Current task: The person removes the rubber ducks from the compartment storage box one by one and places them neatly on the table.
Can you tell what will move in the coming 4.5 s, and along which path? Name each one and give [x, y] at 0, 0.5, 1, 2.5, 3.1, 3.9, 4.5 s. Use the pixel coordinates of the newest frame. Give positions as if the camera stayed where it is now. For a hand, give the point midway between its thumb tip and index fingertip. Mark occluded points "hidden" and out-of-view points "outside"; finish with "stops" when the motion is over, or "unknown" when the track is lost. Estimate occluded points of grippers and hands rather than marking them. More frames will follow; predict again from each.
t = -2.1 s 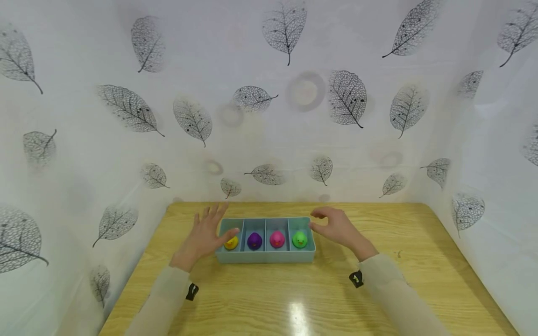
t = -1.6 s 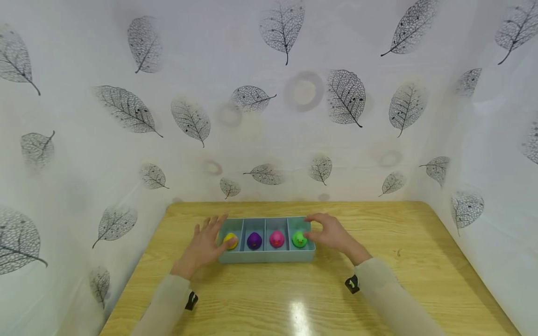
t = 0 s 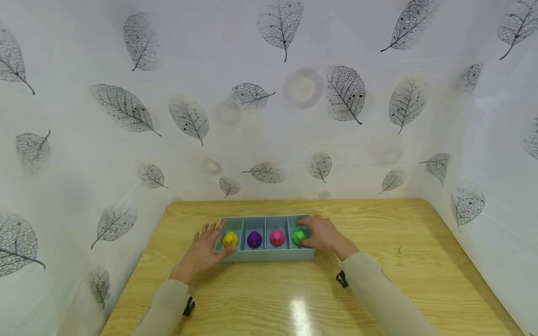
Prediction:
green rubber duck: [299, 237] [300, 237] [299, 237] [307, 219] [325, 214] [334, 218] [334, 223]
right hand: [298, 234] [298, 237] [296, 238] [306, 220] [324, 214] [333, 217] [334, 221]

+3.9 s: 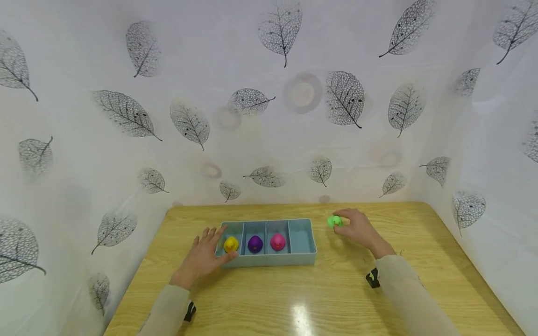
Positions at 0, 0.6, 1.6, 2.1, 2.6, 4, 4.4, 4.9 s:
right hand: [334, 221] [335, 225] [334, 228] [334, 228] [320, 219] [284, 231] [281, 235] [280, 237]

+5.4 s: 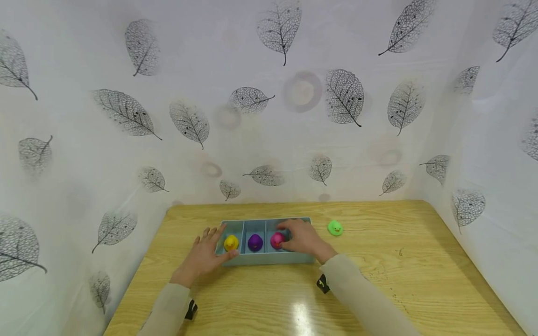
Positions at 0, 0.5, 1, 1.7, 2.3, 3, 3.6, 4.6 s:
pink rubber duck: [277, 241] [277, 240] [277, 240] [277, 240] [277, 239] [280, 230] [290, 222] [311, 219]
right hand: [278, 237] [275, 238] [275, 239] [275, 240] [276, 240] [279, 232] [286, 225] [309, 220]

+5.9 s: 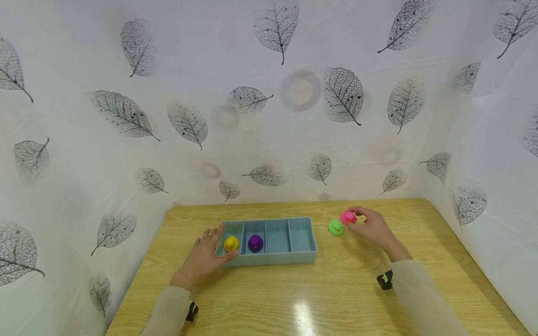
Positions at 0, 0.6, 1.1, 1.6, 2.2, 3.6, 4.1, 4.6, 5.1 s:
right hand: [346, 219] [352, 220] [353, 223] [354, 224] [353, 225] [352, 227] [345, 217] [322, 216] [302, 220]

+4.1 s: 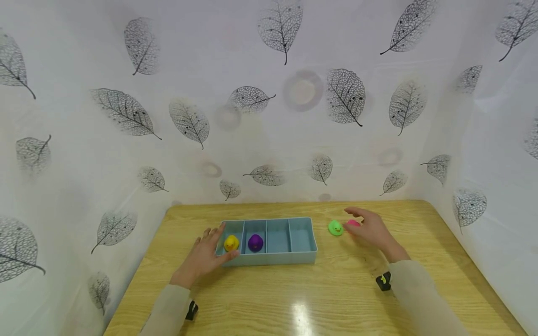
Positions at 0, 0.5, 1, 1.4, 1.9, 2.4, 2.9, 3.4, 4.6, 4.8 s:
right hand: [345, 217] [323, 217] [303, 221] [288, 224] [273, 227] [266, 231] [259, 235] [256, 239] [253, 242] [253, 243]

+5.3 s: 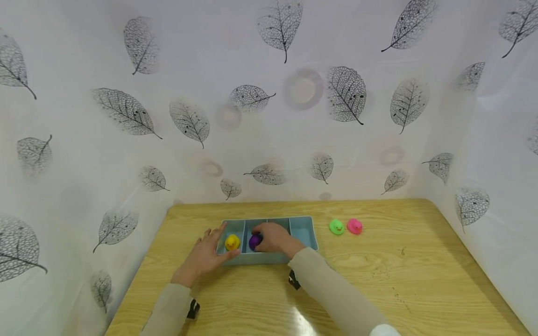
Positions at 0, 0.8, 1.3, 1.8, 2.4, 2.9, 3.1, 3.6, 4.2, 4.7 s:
purple rubber duck: [256, 242] [255, 242] [254, 238] [257, 232] [266, 228] [278, 225] [283, 223] [296, 220] [316, 217] [335, 217]
right hand: [253, 242] [251, 243] [251, 241] [253, 236] [262, 232] [274, 226] [279, 226] [292, 222] [314, 218] [333, 217]

